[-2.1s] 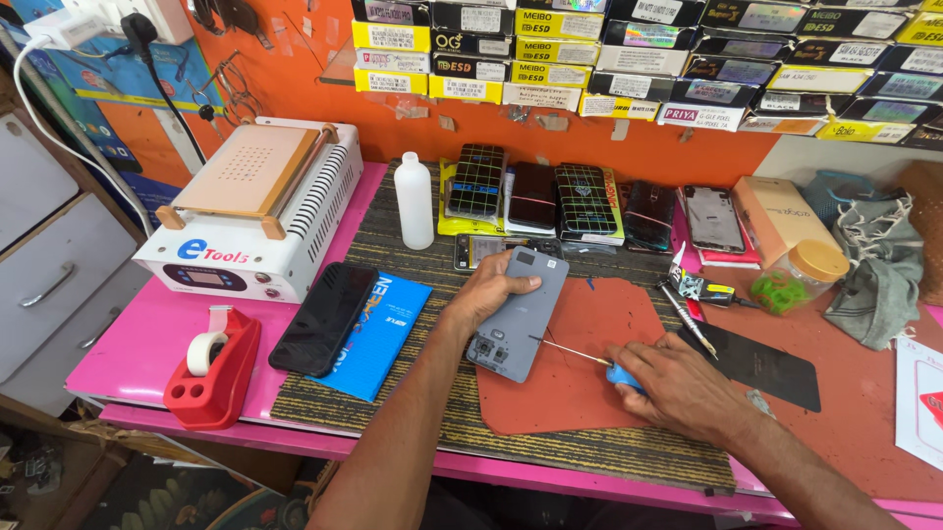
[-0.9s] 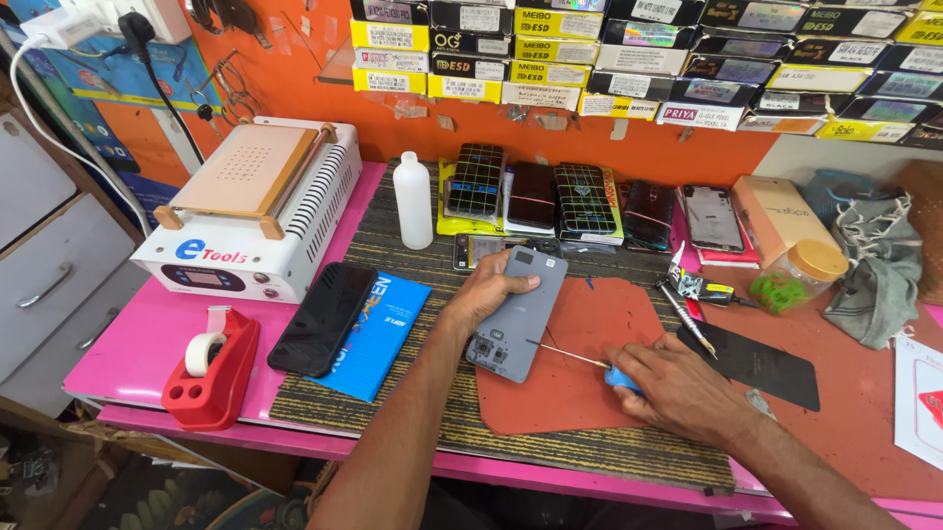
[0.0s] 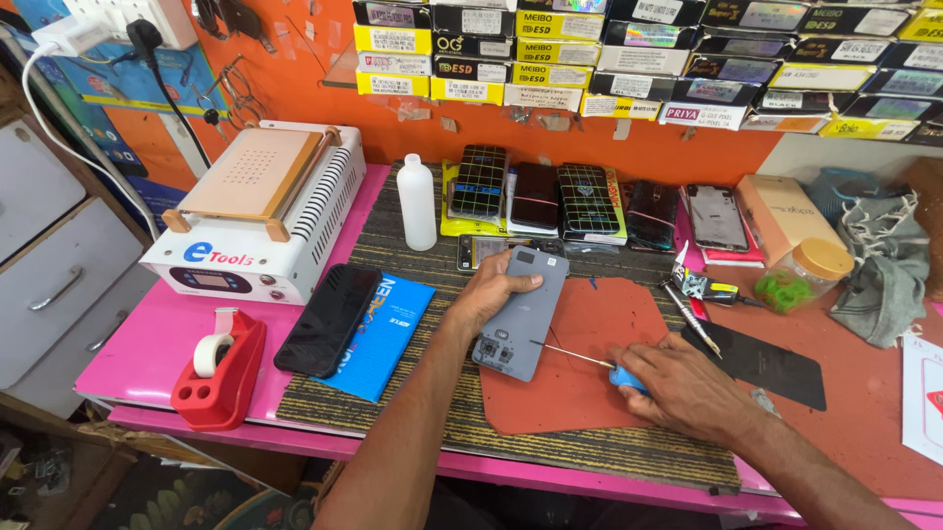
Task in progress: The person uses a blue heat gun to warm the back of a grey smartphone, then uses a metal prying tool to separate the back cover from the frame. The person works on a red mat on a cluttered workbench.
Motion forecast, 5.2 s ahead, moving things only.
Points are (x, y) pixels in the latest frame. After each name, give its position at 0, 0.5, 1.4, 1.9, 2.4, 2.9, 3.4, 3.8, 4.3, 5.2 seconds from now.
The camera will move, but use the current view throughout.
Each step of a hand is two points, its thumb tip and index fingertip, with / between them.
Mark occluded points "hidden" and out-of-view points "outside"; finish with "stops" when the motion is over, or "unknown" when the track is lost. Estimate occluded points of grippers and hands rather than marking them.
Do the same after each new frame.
grey phone back cover: (522, 315) (556, 306) (590, 375) (590, 375) (590, 375) (590, 375) (591, 373) (573, 379) (575, 345) (545, 347)
blue electric tool with thin metal rod: (626, 378) (661, 416) (671, 476) (674, 490) (711, 497) (703, 500) (691, 494) (684, 491) (676, 397) (662, 387)
left hand: (540, 281)/(536, 261) (526, 259)/(550, 245) (616, 355)/(619, 345) (592, 332)/(592, 332) (565, 346)/(560, 354) (567, 349)/(617, 301) (576, 427)/(596, 360) (571, 416)/(580, 363) (579, 320)/(585, 299) (562, 325)/(569, 292)
right hand: (629, 394)/(606, 345) (665, 378)/(642, 359) (681, 442)/(628, 434) (701, 449)/(644, 446) (723, 488)/(697, 454) (710, 483)/(689, 459) (695, 474)/(680, 452) (687, 465)/(674, 445) (668, 402)/(665, 356) (654, 394)/(646, 347)

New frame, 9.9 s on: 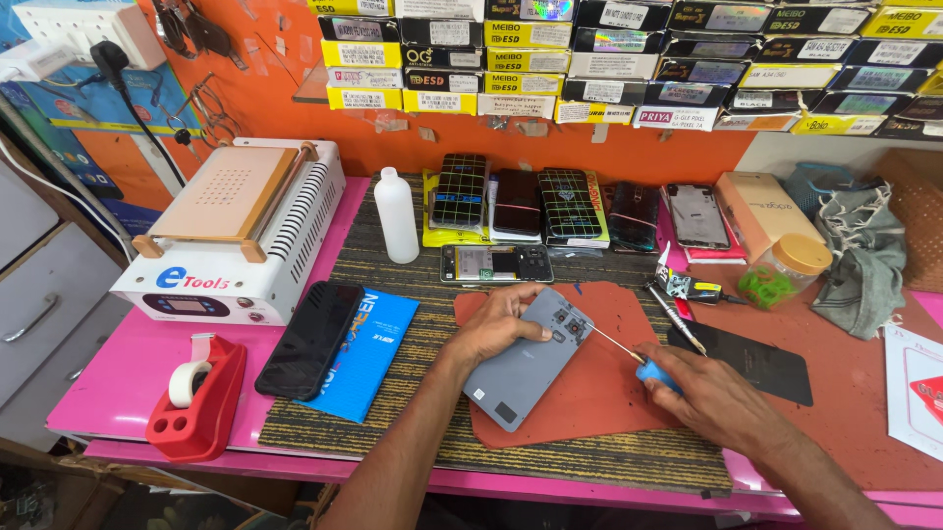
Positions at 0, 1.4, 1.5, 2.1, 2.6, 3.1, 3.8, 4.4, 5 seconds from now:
grey phone back cover: (528, 359) (523, 344) (524, 344) (523, 342) (523, 336) (522, 339) (527, 338) stops
blue electric tool with thin metal rod: (656, 378) (633, 363) (633, 364) (631, 366) (617, 368) (614, 368) stops
left hand: (548, 338)/(558, 302) (538, 317)/(541, 281) (538, 316)/(541, 280) (536, 316)/(538, 278) (528, 305)/(521, 271) (528, 307)/(521, 270) (529, 306)/(520, 275) stops
right hand: (649, 386)/(640, 341) (624, 367)/(622, 331) (623, 367)/(622, 332) (622, 369)/(621, 334) (609, 369)/(607, 340) (605, 369)/(604, 341) stops

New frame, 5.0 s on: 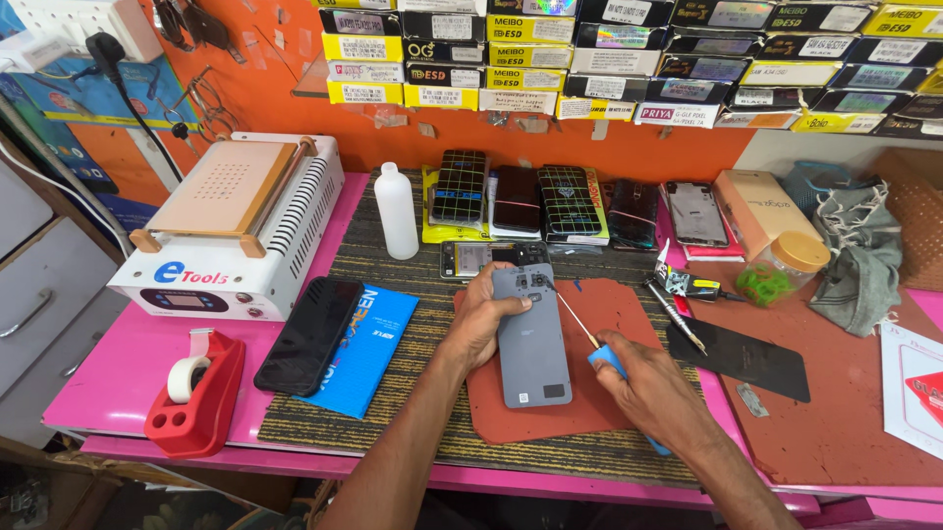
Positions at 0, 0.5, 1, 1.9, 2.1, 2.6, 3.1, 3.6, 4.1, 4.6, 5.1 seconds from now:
grey phone back cover: (532, 334) (530, 337) (532, 336) (530, 336) (530, 336) (529, 336) (524, 344) (525, 354) (521, 365) stops
blue electric tool with thin metal rod: (610, 367) (610, 366) (603, 370) (612, 368) (613, 368) (613, 369) (615, 367) (623, 371) stops
left hand: (528, 303)/(520, 275) (529, 304)/(521, 275) (530, 305)/(524, 275) (528, 303)/(522, 275) (527, 303)/(523, 276) (527, 303)/(523, 275) (533, 312)/(533, 278) (540, 321)/(544, 291) (541, 343)/(551, 319) stops
right hand: (598, 366)/(599, 340) (600, 367)/(599, 339) (593, 371)/(591, 341) (602, 369)/(601, 342) (601, 368)/(601, 344) (603, 367)/(602, 345) (607, 364)/(606, 338) (610, 367)/(607, 340) (619, 373)/(618, 346) stops

